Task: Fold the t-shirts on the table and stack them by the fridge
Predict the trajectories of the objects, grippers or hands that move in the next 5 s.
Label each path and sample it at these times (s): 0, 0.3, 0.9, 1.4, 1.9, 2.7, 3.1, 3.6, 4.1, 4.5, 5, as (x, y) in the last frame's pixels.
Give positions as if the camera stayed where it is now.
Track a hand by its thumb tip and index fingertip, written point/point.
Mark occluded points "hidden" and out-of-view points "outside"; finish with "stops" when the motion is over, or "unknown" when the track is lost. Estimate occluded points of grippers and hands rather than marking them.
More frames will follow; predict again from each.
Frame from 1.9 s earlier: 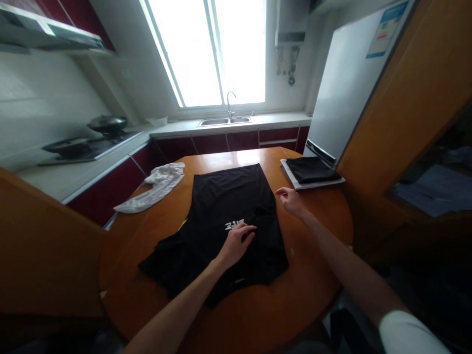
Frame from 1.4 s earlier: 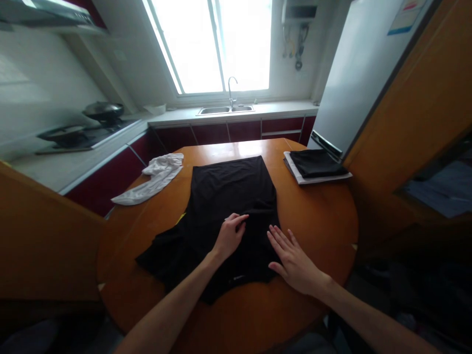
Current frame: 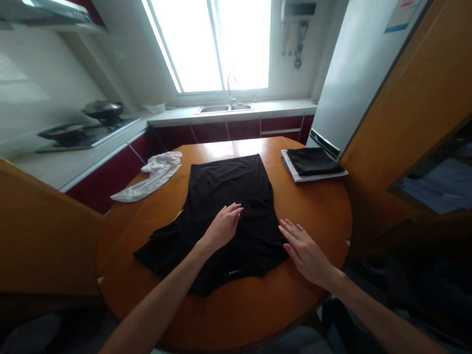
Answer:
left hand: (240, 214)/(249, 209) (265, 213)/(267, 200) (244, 200)/(245, 199) (252, 207)/(261, 203) (250, 203)/(257, 196) (184, 215)/(184, 206) (145, 254)/(137, 258) (174, 232)/(173, 231) (176, 217)/(181, 214) (198, 213)/(198, 213) (201, 212)/(203, 208)
right hand: (285, 246)/(277, 228) (277, 266)/(268, 238) (269, 186)/(264, 184) (275, 188)/(270, 188) (273, 185)/(269, 183) (272, 185)/(271, 180) (265, 191)/(262, 189) (263, 193)/(261, 192) (254, 202)/(251, 202) (218, 238)/(217, 241) (224, 235)/(224, 237)

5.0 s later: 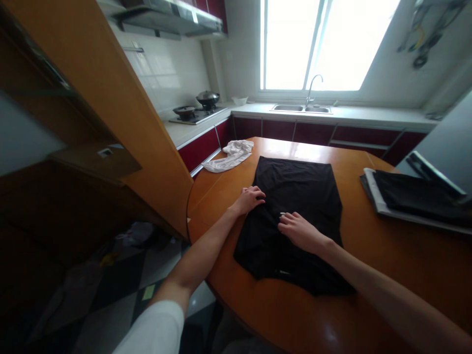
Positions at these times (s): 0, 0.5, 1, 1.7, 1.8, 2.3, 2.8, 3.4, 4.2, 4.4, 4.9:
black printed t-shirt: (290, 213) (293, 213) (293, 213) (293, 213) (293, 213) (293, 213) (293, 214) (298, 245) (292, 210) stops
left hand: (264, 199)/(265, 196) (263, 232)/(266, 216) (264, 206)/(263, 195) (273, 223)/(275, 206) (273, 227)/(276, 209) (249, 257)/(260, 247) (240, 252)/(249, 257) (230, 290)/(239, 298) (260, 199)/(260, 198) (258, 193)/(259, 193) (271, 218)/(274, 205)
right hand: (283, 230)/(282, 232) (268, 208)/(262, 198) (291, 207)/(286, 194) (311, 219)/(316, 207) (311, 219)/(315, 207) (335, 261)/(327, 252) (353, 284)/(344, 286) (390, 340)/(385, 346) (335, 206)/(332, 208) (334, 200)/(330, 202) (316, 216)/(318, 205)

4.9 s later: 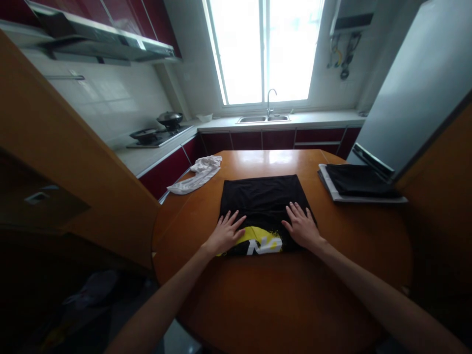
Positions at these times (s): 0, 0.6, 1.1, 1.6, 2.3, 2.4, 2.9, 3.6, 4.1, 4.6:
black printed t-shirt: (264, 214) (265, 214) (265, 218) (269, 242) (266, 225) stops
left hand: (245, 230)/(247, 216) (218, 261)/(226, 252) (212, 255)/(221, 254) (208, 233)/(211, 227) (227, 205)/(228, 204) (229, 205)/(230, 202) (263, 224)/(261, 210) (264, 221)/(265, 209) (258, 240)/(258, 235) (252, 238)/(256, 234)
right hand: (285, 218)/(286, 206) (312, 252)/(305, 241) (321, 246)/(315, 247) (328, 221)/(323, 220) (298, 196)/(297, 196) (297, 196)/(295, 195) (274, 217)/(275, 205) (284, 209)/(288, 199) stops

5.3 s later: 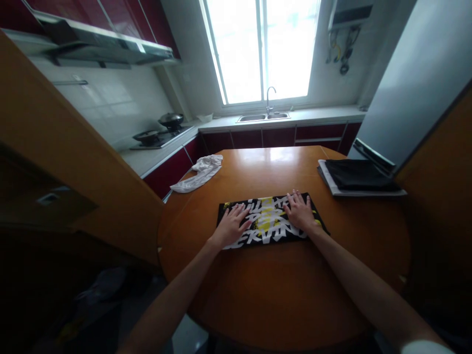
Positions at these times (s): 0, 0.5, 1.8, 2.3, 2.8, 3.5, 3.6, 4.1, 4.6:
black printed t-shirt: (269, 219) (269, 219) (265, 218) (264, 220) (265, 220) (286, 218) (287, 217) (295, 213) (294, 213)
left hand: (250, 221)/(250, 208) (256, 209)/(251, 199) (254, 207)/(255, 201) (228, 215)/(220, 217) (231, 214)/(222, 214) (267, 210)/(265, 209) (263, 208)/(262, 207) (278, 227)/(283, 224) (280, 229)/(286, 224)
right hand: (285, 204)/(287, 194) (281, 204)/(283, 193) (308, 207)/(309, 201) (309, 200)/(311, 197) (288, 202)/(285, 205) (271, 208)/(273, 212) (275, 206)/(275, 207) (308, 202)/(306, 202) (308, 197)/(308, 193)

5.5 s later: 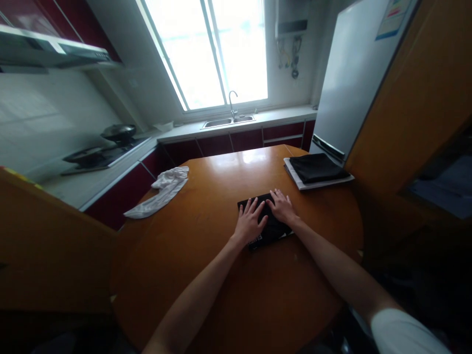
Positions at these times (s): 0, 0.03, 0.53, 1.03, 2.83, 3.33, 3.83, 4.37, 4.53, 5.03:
black printed t-shirt: (267, 219) (267, 219) (268, 219) (265, 217) (315, 160) (314, 164) stops
left hand: (266, 217)/(264, 202) (268, 219)/(266, 204) (241, 201)/(244, 198) (236, 201)/(239, 198) (241, 201)/(241, 202) (243, 202)/(242, 202) (244, 203)/(244, 202) (240, 205)/(242, 200) (222, 200)/(222, 194) (165, 208)/(164, 207)
right hand: (269, 199)/(272, 191) (272, 196)/(274, 190) (282, 210)/(288, 206) (277, 201)/(280, 200) (325, 146)/(324, 150) (318, 148)/(320, 144) (319, 153)/(323, 149) (276, 189)/(275, 182) (263, 208)/(261, 200) (264, 210)/(262, 205)

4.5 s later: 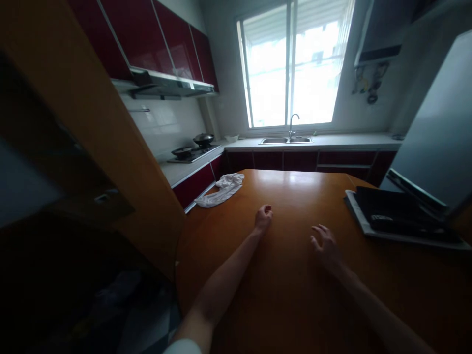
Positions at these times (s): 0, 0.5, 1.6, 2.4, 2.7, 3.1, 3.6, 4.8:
white t-shirt: (224, 190) (224, 189) (276, 257) (286, 262) (288, 266) (291, 271) (286, 263) (302, 225)
left hand: (270, 212)/(271, 206) (224, 202)/(223, 202) (243, 218)/(244, 221) (275, 253)/(276, 241) (279, 245)/(276, 249) (271, 241)/(273, 242) (290, 242)/(287, 240) (260, 197)/(255, 203)
right hand: (313, 235)/(311, 226) (314, 239)/(311, 232) (306, 255)/(300, 257) (303, 261)/(299, 264) (315, 278)/(307, 284) (294, 290)/(297, 299) (271, 285)/(279, 297) (331, 216)/(337, 214)

